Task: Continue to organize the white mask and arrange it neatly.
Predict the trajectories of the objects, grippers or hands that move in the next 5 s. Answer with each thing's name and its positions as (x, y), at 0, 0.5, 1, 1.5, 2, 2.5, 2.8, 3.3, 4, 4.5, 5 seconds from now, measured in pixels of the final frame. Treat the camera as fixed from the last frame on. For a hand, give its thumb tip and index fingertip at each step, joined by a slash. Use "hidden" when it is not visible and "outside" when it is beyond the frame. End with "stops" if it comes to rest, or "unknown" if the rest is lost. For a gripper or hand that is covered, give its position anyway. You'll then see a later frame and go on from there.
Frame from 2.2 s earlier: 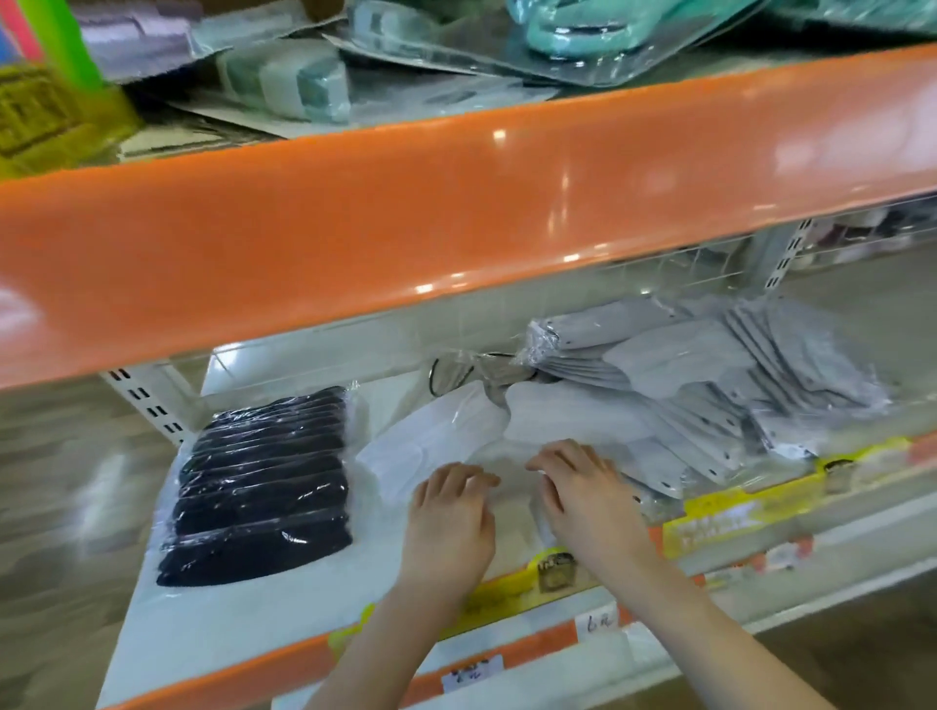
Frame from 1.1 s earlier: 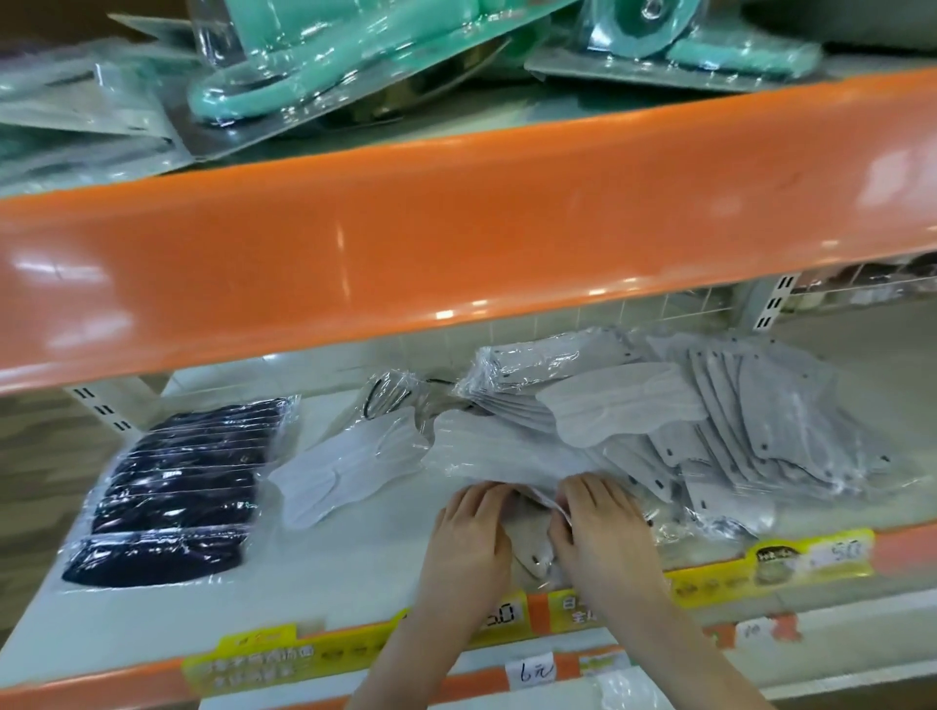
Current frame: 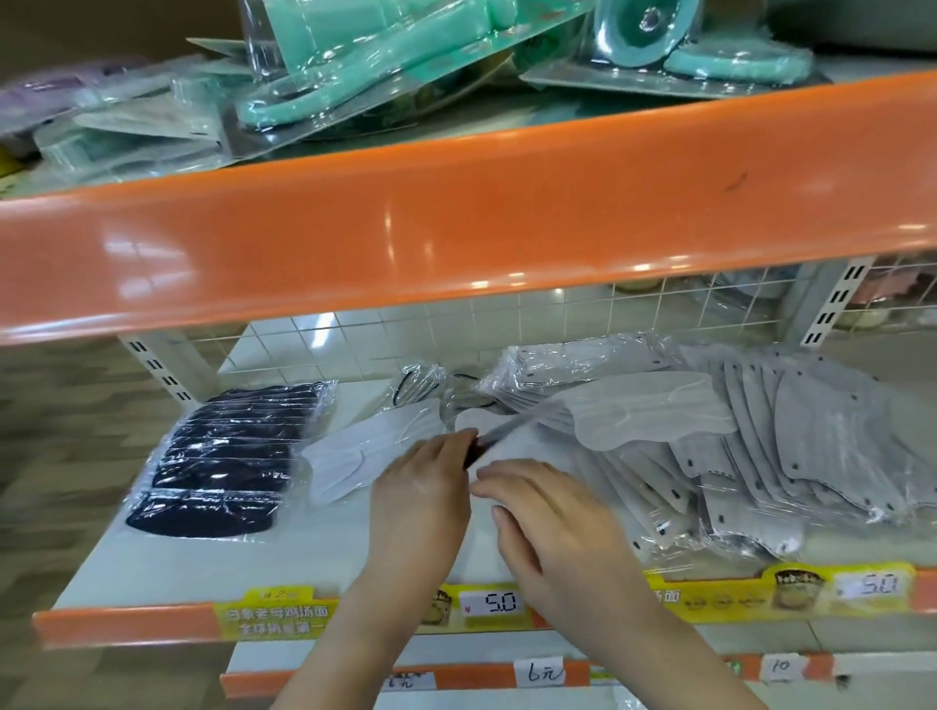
black mask in clear wrapper: (505, 430) (413, 463) (274, 462) (248, 498) (254, 486) (247, 490) (256, 486) (215, 498) stops
black mask in clear wrapper: (521, 526) (521, 526) (521, 526) (521, 526) (521, 526) (521, 526) (521, 526) (521, 526) (521, 526) (521, 526) (523, 486)
left hand: (448, 457)/(476, 449) (366, 464)/(374, 462) (194, 478)/(205, 468) (146, 529)/(168, 506) (199, 532)/(185, 525) (179, 537)/(168, 527) (177, 549)/(193, 517) (241, 506)/(256, 500) (454, 536)/(477, 535) (468, 537)/(497, 521) (469, 520)/(496, 491)
right hand: (501, 504)/(472, 484) (456, 480)/(451, 474) (335, 472)/(306, 455) (269, 553)/(242, 527) (255, 551)/(241, 519) (237, 523)/(237, 519) (223, 527)/(237, 521) (260, 498)/(263, 489) (507, 574)/(522, 528) (525, 558)/(566, 489) (562, 541)/(553, 501)

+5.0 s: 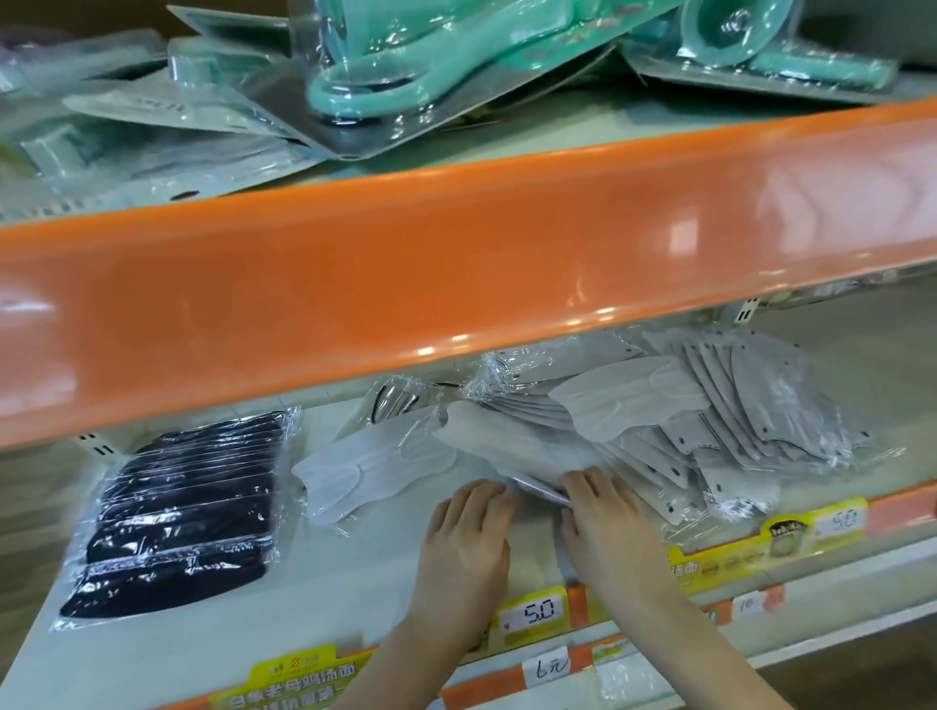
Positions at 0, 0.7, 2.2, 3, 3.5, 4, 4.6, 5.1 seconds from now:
black mask in clear wrapper: (539, 489) (472, 437) (262, 517) (193, 567) (213, 550) (202, 550) (158, 572) (158, 572)
left hand: (486, 533)/(510, 499) (438, 434)/(443, 427) (187, 530)/(208, 524) (84, 628)/(105, 614) (123, 625)/(120, 607) (152, 614)/(136, 602) (252, 556)/(262, 558) (439, 468)/(447, 447)
right hand: (578, 535)/(565, 499) (523, 460)/(525, 444) (269, 539)/(280, 516) (218, 601)/(225, 600) (251, 598)/(235, 582) (201, 593)/(219, 591) (304, 539)/(299, 534) (543, 473)/(524, 435)

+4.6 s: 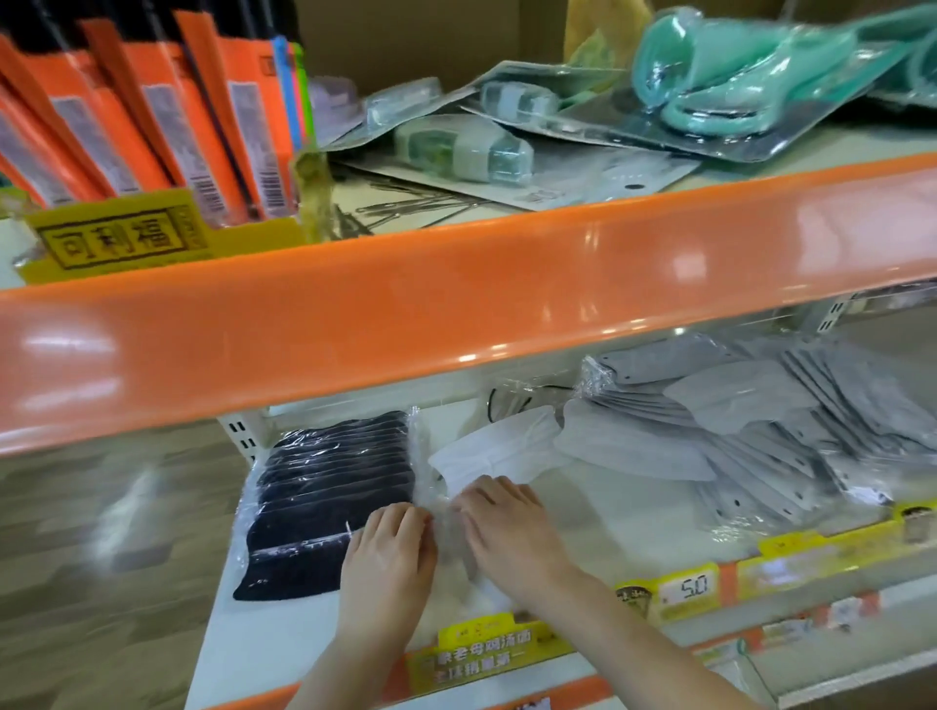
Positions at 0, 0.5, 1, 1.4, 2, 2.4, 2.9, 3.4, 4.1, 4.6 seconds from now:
bunch of wrapped black masks: (644, 385) (644, 385) (644, 385) (657, 395) (603, 415) (603, 358) (632, 426) stops
black mask in clear wrapper: hidden hidden hidden hidden hidden hidden hidden (642, 458) (495, 458) (357, 514)
left hand: (423, 532)/(424, 537) (572, 458)/(574, 440) (658, 438)/(656, 440) (674, 389)/(672, 421) (597, 395)/(597, 400) (618, 359)/(605, 348) (680, 466)/(652, 419) (604, 460)/(605, 446) (442, 457)/(439, 464) (289, 535)/(301, 521)
right hand: (467, 518)/(457, 515) (665, 465)/(644, 430) (702, 412)/(691, 384) (717, 444)/(715, 432) (713, 408)/(696, 395) (746, 375)/(734, 363) (680, 469)/(678, 438) (691, 486)/(677, 449) (543, 463)/(533, 462) (428, 531)/(410, 516)

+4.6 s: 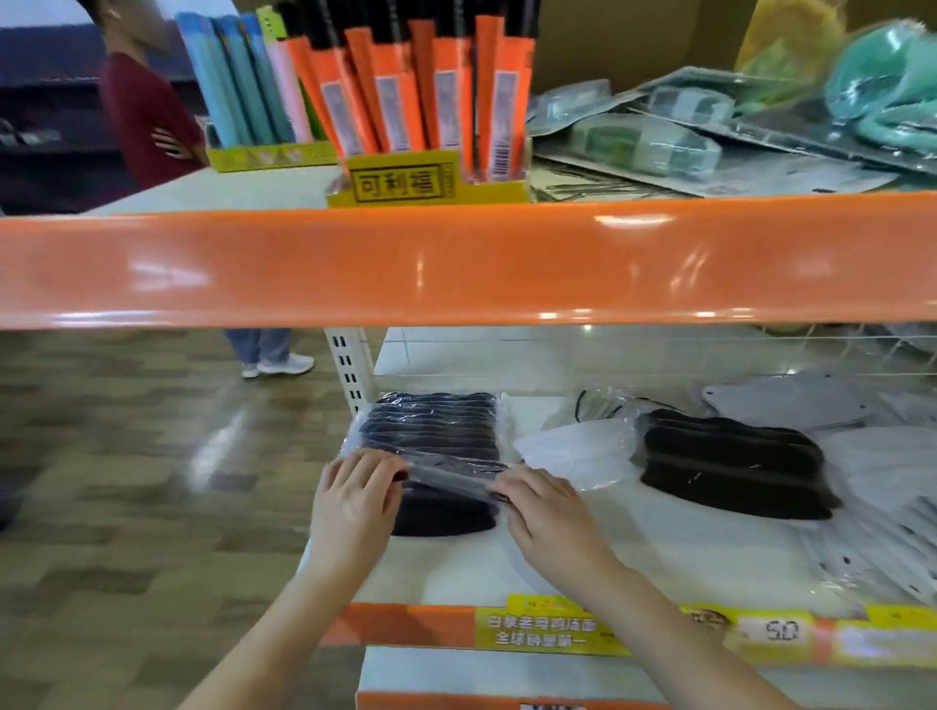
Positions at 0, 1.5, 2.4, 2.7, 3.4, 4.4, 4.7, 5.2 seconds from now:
black mask in clear wrapper: (447, 474) (395, 495) (435, 509) (435, 509) (435, 509) (435, 509) (435, 509) hidden
black mask in clear wrapper: hidden hidden hidden (754, 482) (769, 450) (454, 465) (418, 491) (410, 500)
left hand: (389, 475)/(400, 467) (476, 502)/(477, 496) (700, 554)/(687, 493) (675, 541)/(690, 493) (660, 458)/(678, 445) (412, 455)/(417, 455) (374, 503)/(384, 489) (385, 536)/(386, 520)
right hand: (509, 504)/(493, 488) (524, 487)/(522, 477) (733, 537)/(766, 485) (739, 518)/(763, 489) (749, 496)/(756, 465) (513, 495)/(484, 478) (481, 516)/(459, 505) (462, 531)/(460, 524)

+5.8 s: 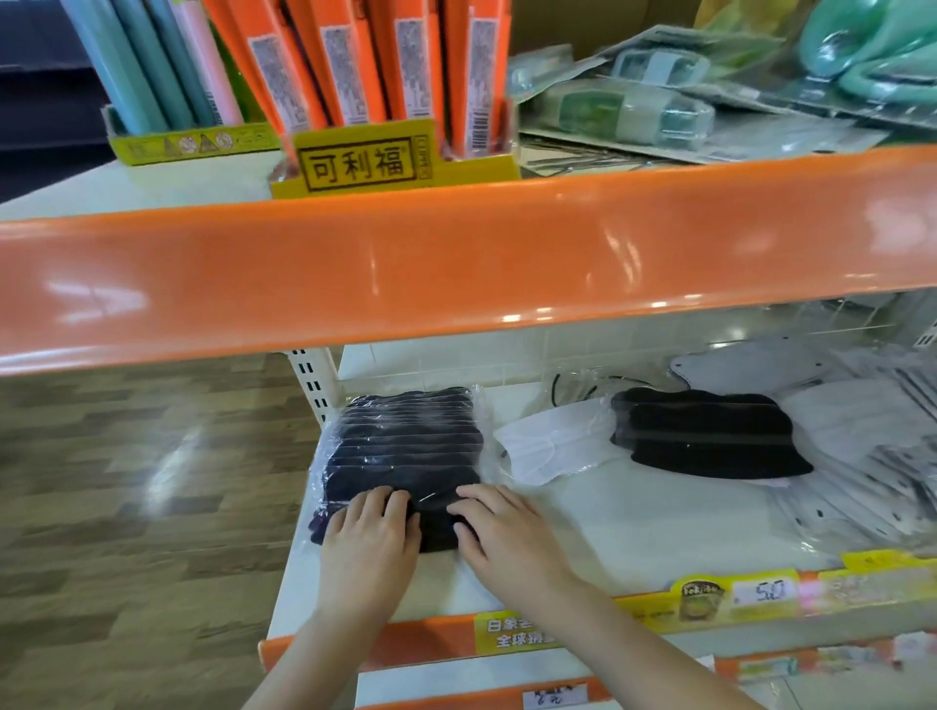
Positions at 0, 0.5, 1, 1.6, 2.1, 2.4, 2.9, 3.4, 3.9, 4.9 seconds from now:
black mask in clear wrapper: (425, 507) (448, 510) (448, 510) (448, 510) (448, 510) (448, 510) (448, 510) hidden hidden hidden
black mask in clear wrapper: hidden hidden hidden (734, 456) (729, 444) (651, 447) (490, 460) (408, 520) (411, 519) (400, 523)
left hand: (410, 519)/(400, 521) (578, 499)/(577, 492) (673, 479)/(662, 438) (656, 525)/(666, 484) (625, 469)/(651, 441) (560, 458)/(573, 445) (434, 461)/(441, 445) (351, 556)/(377, 520) (389, 576)/(388, 544) (398, 557)/(362, 538)
right hand: (458, 525)/(447, 518) (626, 486)/(611, 473) (708, 488)/(717, 436) (728, 477)/(727, 471) (701, 469)/(712, 457) (672, 473)/(674, 457) (537, 461)/(516, 453) (468, 560)/(452, 533) (463, 550)/(459, 527) (453, 548)/(440, 539)

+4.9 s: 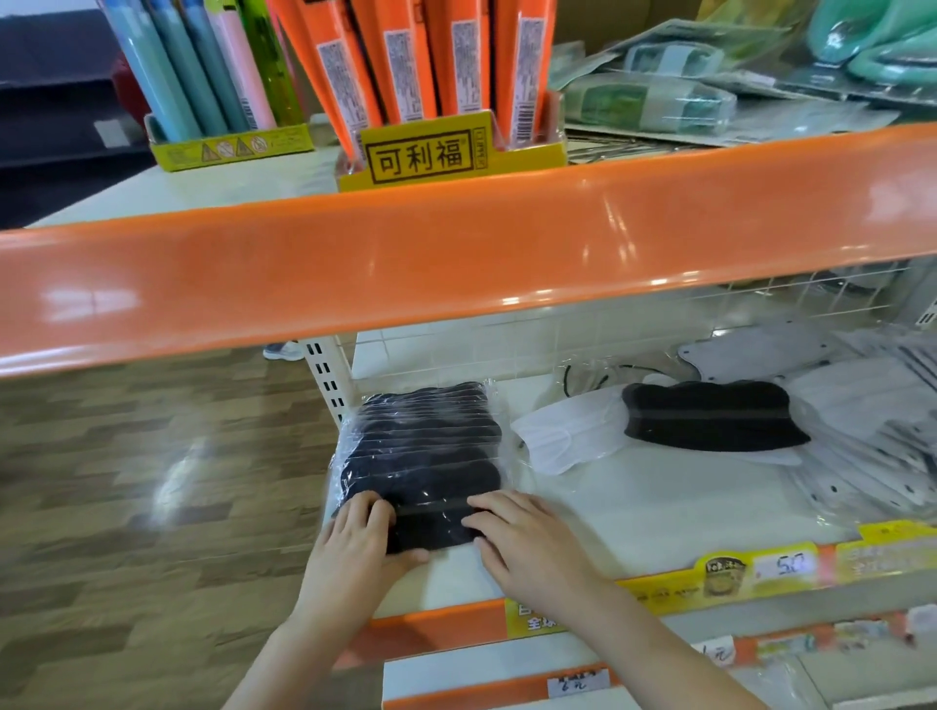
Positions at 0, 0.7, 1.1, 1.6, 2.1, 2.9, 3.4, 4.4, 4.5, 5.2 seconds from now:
bunch of wrapped black masks: (713, 416) (713, 416) (713, 416) (711, 425) (727, 428) (712, 437) stops
black mask in clear wrapper: (430, 511) (471, 506) (471, 506) (471, 506) (471, 506) (471, 506) (471, 506) hidden hidden hidden
black mask in clear wrapper: hidden hidden hidden (711, 440) (724, 436) (673, 416) (513, 435) (434, 512) (431, 509) (423, 500)
left hand: (426, 547)/(388, 530) (595, 485)/(594, 489) (673, 501)/(675, 458) (683, 486)/(682, 458) (702, 447)/(697, 435) (633, 412)/(627, 420) (467, 425)/(461, 430) (378, 564)/(390, 541) (381, 572)/(390, 539) (452, 534)/(453, 529)
right hand: (480, 535)/(466, 528) (651, 509)/(644, 479) (738, 470)/(734, 439) (742, 471)/(757, 451) (767, 449)/(762, 459) (727, 422)/(714, 415) (571, 451)/(560, 449) (494, 539)/(480, 517) (481, 536)/(477, 524) (479, 537)/(461, 525)

